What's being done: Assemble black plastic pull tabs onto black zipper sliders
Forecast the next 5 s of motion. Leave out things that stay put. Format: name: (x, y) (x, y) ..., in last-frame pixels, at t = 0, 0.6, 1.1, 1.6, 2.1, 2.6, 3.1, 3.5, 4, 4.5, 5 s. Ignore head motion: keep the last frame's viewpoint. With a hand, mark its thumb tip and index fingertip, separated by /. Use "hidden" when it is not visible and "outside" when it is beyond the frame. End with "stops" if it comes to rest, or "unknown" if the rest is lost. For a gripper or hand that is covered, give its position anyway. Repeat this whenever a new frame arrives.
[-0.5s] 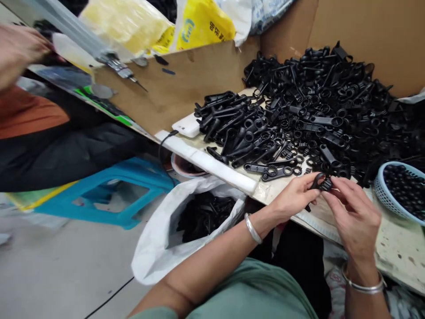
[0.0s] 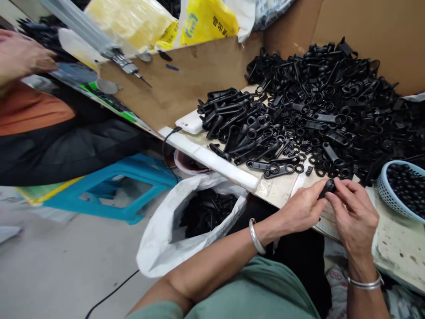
black plastic pull tab: (326, 189) (315, 195) (227, 117) hidden hidden hidden hidden hidden hidden hidden hidden
black plastic pull tab: (330, 152) (330, 152) (330, 152) (321, 166) (292, 173) (297, 179) (303, 187) (309, 187) (307, 197) (301, 203) (240, 137)
small black ribbed slider: hidden hidden hidden hidden hidden (310, 175) (310, 180) (319, 182) (312, 195) hidden hidden
left hand: (324, 202)/(336, 184) (314, 201)/(322, 186) (231, 122)/(236, 111) (318, 174)/(322, 158) (294, 182)/(298, 172) (300, 191)/(304, 171) (303, 198)/(311, 177) (307, 200)/(317, 179) (308, 205)/(314, 187) (299, 212)/(303, 193) (236, 143)/(239, 126)
right hand: (330, 193)/(331, 177) (318, 195)/(308, 204) (331, 157)/(332, 155) (335, 170)/(328, 165) (309, 173)/(305, 170) (309, 182)/(307, 168) (310, 186)/(306, 167) (313, 188)/(319, 171) (314, 204)/(313, 184) (301, 205)/(297, 201) (313, 188)/(312, 180)

